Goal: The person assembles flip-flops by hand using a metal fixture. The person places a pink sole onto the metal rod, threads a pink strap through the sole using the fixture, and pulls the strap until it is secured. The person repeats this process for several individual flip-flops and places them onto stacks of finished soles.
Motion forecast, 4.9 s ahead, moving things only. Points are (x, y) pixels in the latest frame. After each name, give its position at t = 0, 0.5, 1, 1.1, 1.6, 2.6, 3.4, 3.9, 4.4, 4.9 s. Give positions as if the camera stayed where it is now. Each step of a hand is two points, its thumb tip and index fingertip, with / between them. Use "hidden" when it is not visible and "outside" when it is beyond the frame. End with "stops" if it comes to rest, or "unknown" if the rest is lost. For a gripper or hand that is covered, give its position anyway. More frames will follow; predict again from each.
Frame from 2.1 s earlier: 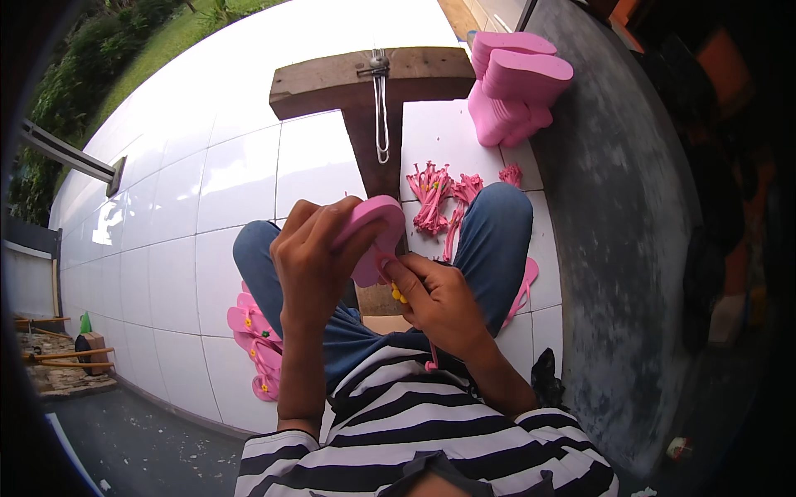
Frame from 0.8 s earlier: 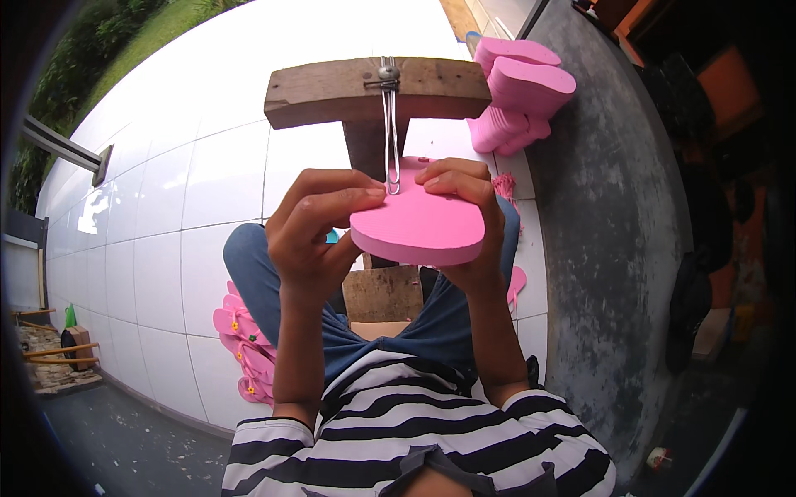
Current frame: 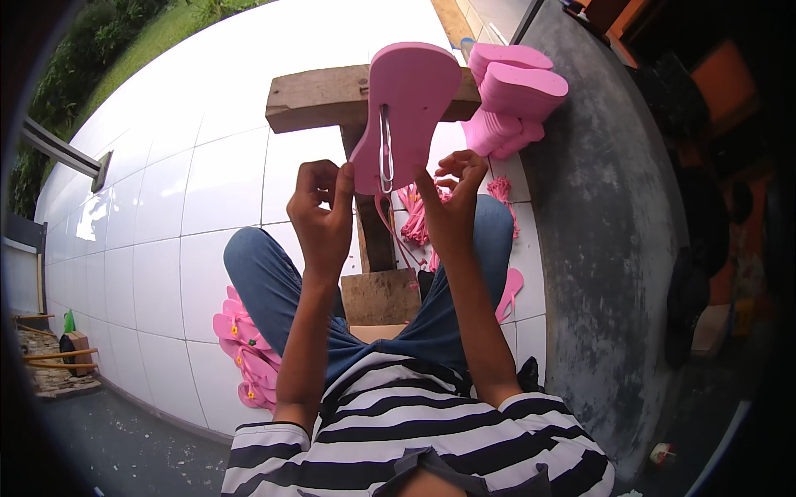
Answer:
pink flip-flop with yellow flower: (400, 118) (401, 124) (401, 124) (401, 124) (401, 124) (402, 118) (412, 143) (413, 154) (406, 275) (375, 270)
left hand: (362, 168)/(350, 174) (378, 263)/(378, 266) (334, 279)/(335, 230) (351, 295)/(346, 224) (387, 250)/(400, 254) (344, 66)/(340, 58) (387, 134)/(378, 124) (406, 116)/(421, 120) (402, 256)/(407, 248) (365, 239)/(357, 229)
right hand: (406, 175)/(445, 156) (394, 291)/(384, 288) (446, 251)/(449, 236) (431, 257)/(431, 234) (407, 256)/(397, 239) (407, 200)/(410, 181) (393, 194)/(393, 179) (392, 152)/(393, 109) (391, 276)/(424, 227) (371, 291)/(379, 287)

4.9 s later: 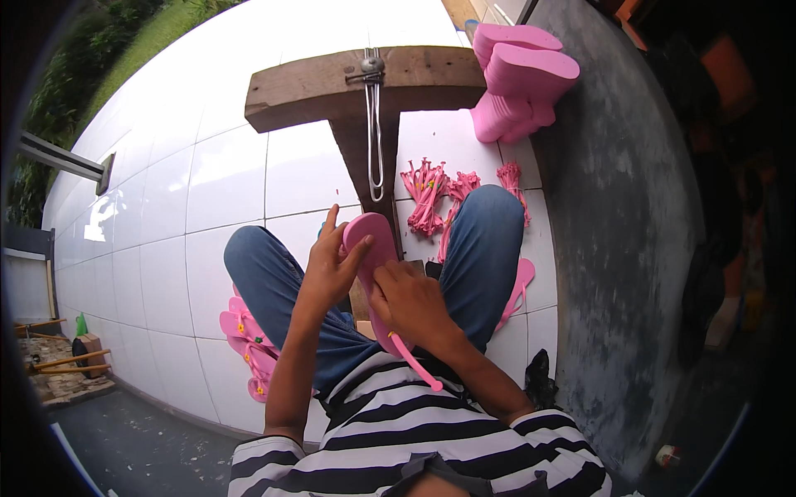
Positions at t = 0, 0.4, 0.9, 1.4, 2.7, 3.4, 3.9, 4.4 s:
pink flip-flop with yellow flower: (378, 267) (373, 264) (361, 231) (359, 108) (355, 116) (358, 116) (361, 120) (362, 157)
left hand: (366, 236)/(358, 225) (380, 275)/(357, 246) (390, 265)/(328, 225) (360, 87)/(289, 38) (345, 191)/(328, 165) (351, 75)/(340, 70) (360, 77)/(348, 65) (351, 144)/(345, 122)
right hand: (373, 290)/(382, 285) (405, 267)/(410, 245) (400, 224)/(415, 205) (383, 141)/(412, 139) (461, 171)/(418, 193) (423, 200)/(390, 224) (396, 174)/(379, 192) (426, 135)/(395, 112)

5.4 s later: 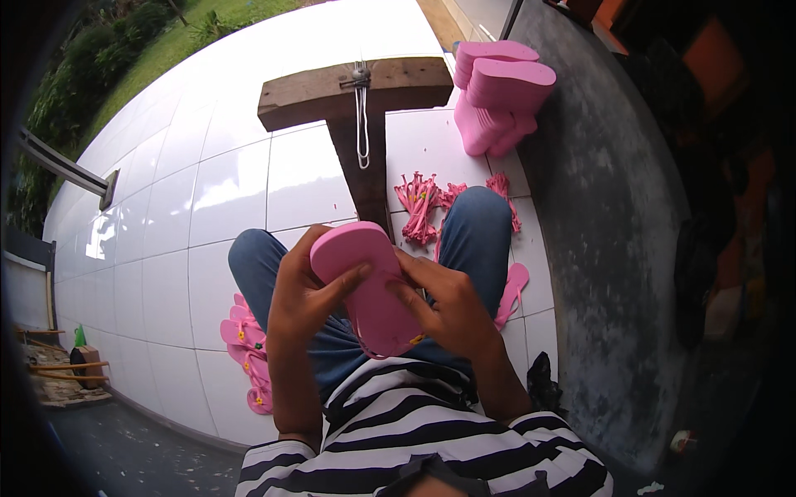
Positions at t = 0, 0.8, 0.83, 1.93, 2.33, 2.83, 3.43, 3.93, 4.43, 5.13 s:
pink flip-flop with yellow flower: (371, 288) (391, 263) (400, 260) (403, 245) (342, 227) (239, 277) (253, 298) (294, 244) (294, 244) (274, 229)
pink flip-flop with green ornament: (511, 292) (512, 294) (517, 299) (379, 264) (313, 242) (230, 279) (251, 288) (296, 232) (296, 232) (279, 240)
left hand: (369, 263)/(355, 237) (389, 309)/(384, 276) (392, 308)/(386, 274) (346, 299)/(370, 283) (322, 316)/(312, 285) (251, 300)/(242, 303) (271, 311)/(258, 316) (246, 265)/(238, 250) (221, 267)/(218, 257) (293, 260)/(289, 239)
right hand: (394, 287)/(391, 249) (484, 321)/(507, 323) (486, 321)/(506, 322) (396, 341)/(431, 283) (348, 323)/(377, 256) (379, 288)/(380, 258) (435, 264)/(434, 247) (495, 101)/(501, 95) (479, 48)/(487, 36) (500, 104)/(506, 92)

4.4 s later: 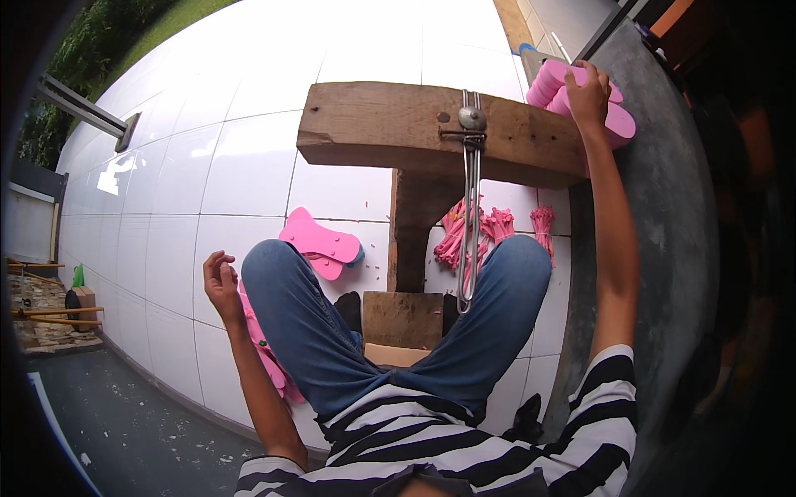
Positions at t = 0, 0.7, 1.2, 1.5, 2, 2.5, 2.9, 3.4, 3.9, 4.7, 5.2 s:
pink flip-flop with yellow flower: (317, 251) (297, 237) (311, 257) (307, 256) (307, 256) (307, 256) (307, 256) hidden hidden hidden hidden
pink flip-flop with green ornament: (321, 240) (300, 238) (313, 260) (311, 263) (311, 263) hidden hidden hidden hidden hidden hidden
pink foam sole: (572, 75) (572, 75) (594, 81) (587, 79) (589, 79) (609, 83) (456, 341) (440, 337) (444, 300) (447, 162) (449, 171)
left hand: (232, 264)/(229, 251) (311, 254)/(311, 232) (306, 278)/(303, 262) (292, 302)/(286, 290) (232, 299)/(231, 290) (273, 303)/(277, 291) (454, 399)/(454, 301) (436, 371)/(422, 357) (447, 330)/(418, 302) (452, 154)/(410, 80) (458, 153)/(439, 86)
right hand: (568, 73)/(579, 61) (577, 145)/(586, 134) (557, 71)/(569, 57) (542, 64)/(554, 54) (545, 60)/(559, 56) (591, 87)/(598, 72) (422, 419)/(419, 419) (446, 350)/(470, 332) (459, 316)/(483, 289) (473, 177)/(541, 159) (579, 114)/(581, 114)

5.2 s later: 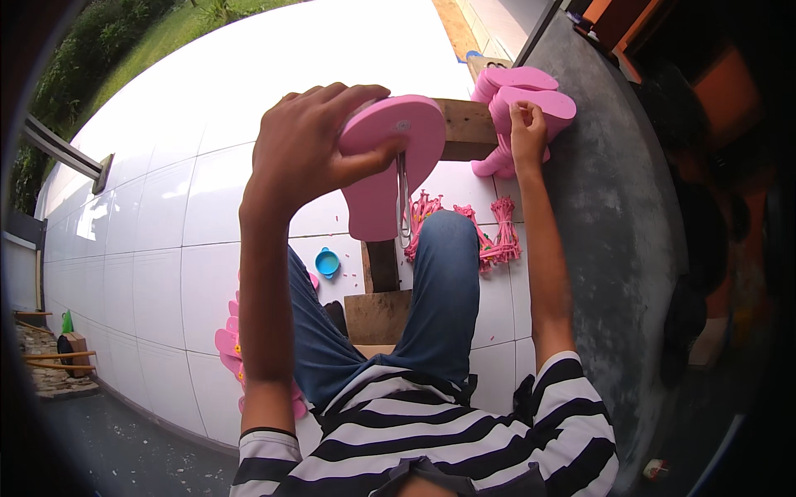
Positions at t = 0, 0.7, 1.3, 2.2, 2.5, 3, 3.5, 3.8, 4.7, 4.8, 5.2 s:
pink foam sole: (522, 78) (515, 87) (433, 316) (404, 285) (400, 254) (406, 224) (393, 168) stops
pink flip-flop strap: hidden hidden hidden hidden hidden hidden hidden hidden hidden (503, 241) (515, 290)
pink strap with yellow flower: hidden hidden hidden hidden hidden hidden hidden hidden hidden (502, 245) (512, 295)
left hand: (394, 148)/(375, 100) (402, 152)/(374, 92) (442, 369)/(433, 295) (384, 292)/(368, 274) (376, 253)/(355, 232) (383, 213)/(348, 200) (357, 149)/(329, 138) (332, 63)/(336, 72) (325, 62)/(340, 75) (296, 84)/(316, 70) (434, 316)/(434, 303)
right hand: (512, 106)/(514, 107) (523, 111)/(522, 72) (414, 384)/(386, 397) (413, 301)/(432, 279) (413, 265)/(435, 237) (417, 233)/(459, 192) (436, 182)/(474, 172) (484, 161)/(483, 163) (487, 257)/(487, 252) (499, 248)/(502, 244) (532, 293)/(532, 282)

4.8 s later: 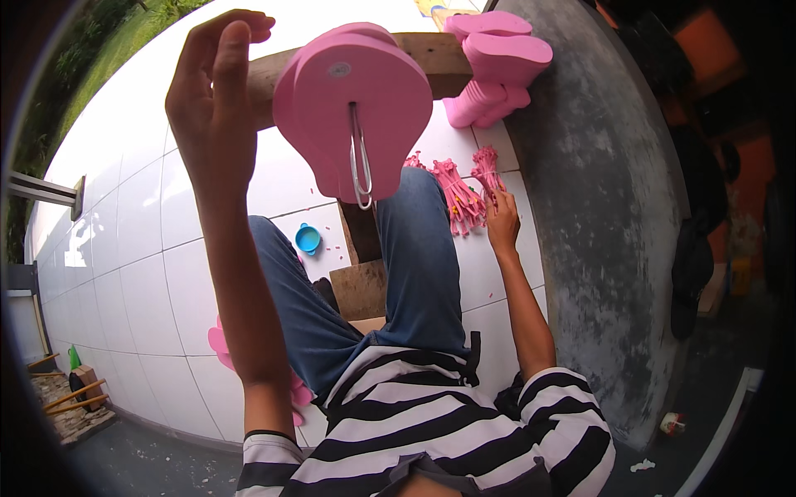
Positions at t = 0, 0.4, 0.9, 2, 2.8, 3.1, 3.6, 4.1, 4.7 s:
pink foam sole: (359, 117) (359, 117) (359, 117) (359, 117) (359, 122) (352, 121) (363, 133) (364, 140) (435, 363)
pink flip-flop strap: (493, 193) (514, 245) (377, 315) (461, 252) (379, 207) (365, 199) (376, 183) (366, 175) (408, 326)
pink strap with yellow flower: (493, 196) (511, 251) (376, 323) (411, 278) (371, 300) (371, 300) (371, 300) (371, 300) hidden
left hand: (224, 41)/(250, 24) (427, 284)/(425, 269) (382, 306)/(370, 286) (413, 283)/(409, 274) (314, 83)/(306, 38) (319, 96)/(308, 52) (353, 126)/(329, 89) (348, 134)/(338, 104) (431, 363)/(402, 331)
right hand: (489, 200)/(492, 195) (532, 247)/(532, 235) (387, 296)/(385, 277) (481, 220)/(453, 213) (388, 218)/(382, 199) (379, 196)/(372, 187) (387, 164)/(395, 145) (361, 155)/(379, 96) (409, 381)/(451, 324)

